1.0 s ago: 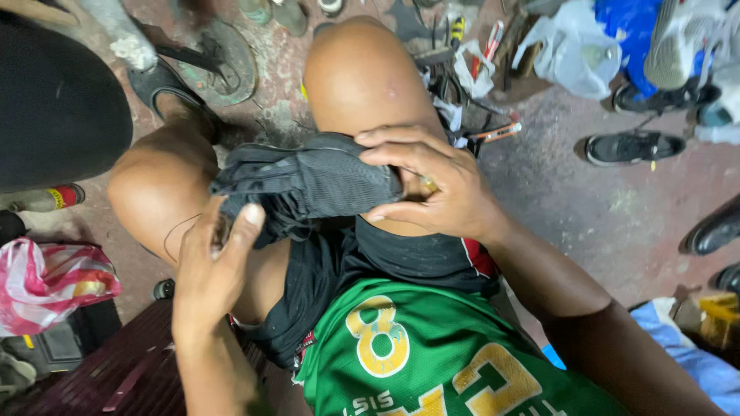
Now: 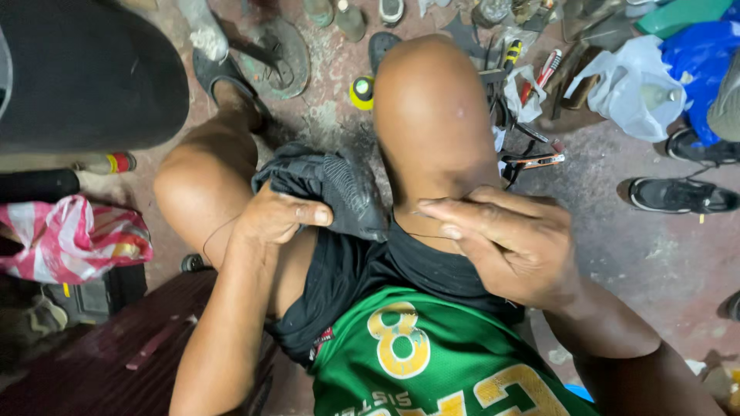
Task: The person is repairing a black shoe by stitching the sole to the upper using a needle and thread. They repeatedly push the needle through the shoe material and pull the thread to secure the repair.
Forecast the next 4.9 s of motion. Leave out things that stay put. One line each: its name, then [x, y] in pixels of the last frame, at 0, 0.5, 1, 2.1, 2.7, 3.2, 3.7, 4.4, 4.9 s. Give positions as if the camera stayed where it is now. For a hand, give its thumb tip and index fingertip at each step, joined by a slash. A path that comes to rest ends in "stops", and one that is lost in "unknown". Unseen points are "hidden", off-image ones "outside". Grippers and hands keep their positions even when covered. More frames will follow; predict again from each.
black knit sneaker: [321, 188] [322, 193] [329, 192] [334, 189] [334, 189] [337, 187] [333, 196] [344, 190] [344, 190]
brass-handled stitching awl: hidden hidden hidden [411, 220] [414, 217] [433, 208] [456, 207] [466, 209] [463, 209]
black thread: [210, 239] [206, 242] [210, 239] [218, 237] [218, 237] [225, 242] [233, 254] [240, 245] [241, 243]
left hand: [325, 221]/[335, 177] [332, 221]/[345, 181] [338, 224]/[348, 185] [353, 224]/[354, 186] [352, 222]/[354, 185] [367, 219]/[368, 189] [354, 264]/[366, 204] [368, 251]/[388, 197] [372, 253]/[392, 194]
right hand: [454, 221]/[435, 202] [415, 236]/[384, 214] [426, 239]/[395, 217] [445, 236]/[419, 212] [447, 233]/[419, 209] [463, 227]/[442, 203] [486, 234]/[466, 201] [493, 241]/[473, 208] [497, 245]/[482, 226]

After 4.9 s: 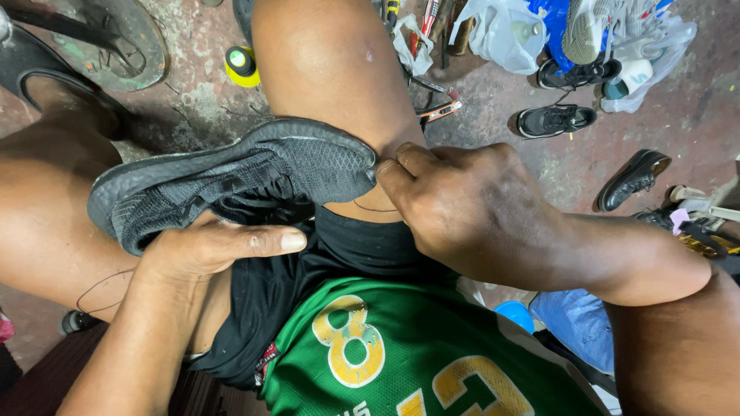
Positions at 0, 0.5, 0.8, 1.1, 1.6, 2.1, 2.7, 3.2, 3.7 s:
black knit sneaker: [232, 178] [232, 179] [225, 180] [224, 190] [204, 196] [200, 203] [217, 194] [231, 187] [249, 200]
brass-handled stitching awl: [379, 168] [376, 169] [375, 170] [415, 159] [391, 171] [375, 179] [397, 165] [425, 154] [439, 187]
black thread: [97, 283] [97, 284] [96, 289] [78, 291] [96, 300] [107, 305] [54, 334] [402, 207] [415, 210]
left hand: [289, 245]/[296, 170] [285, 245]/[290, 175] [289, 225]/[293, 180] [230, 267]/[243, 221] [163, 297]/[81, 287] [25, 351]/[16, 357] [183, 288]/[171, 284] [211, 264]/[199, 267] [237, 246]/[244, 233]
right hand: [423, 198]/[403, 181] [394, 181]/[393, 164] [388, 176]/[386, 158] [391, 198]/[387, 161] [197, 279]/[204, 249] [226, 256]/[234, 247] [235, 266]/[234, 253] [236, 282]/[202, 273] [264, 298]/[234, 307]

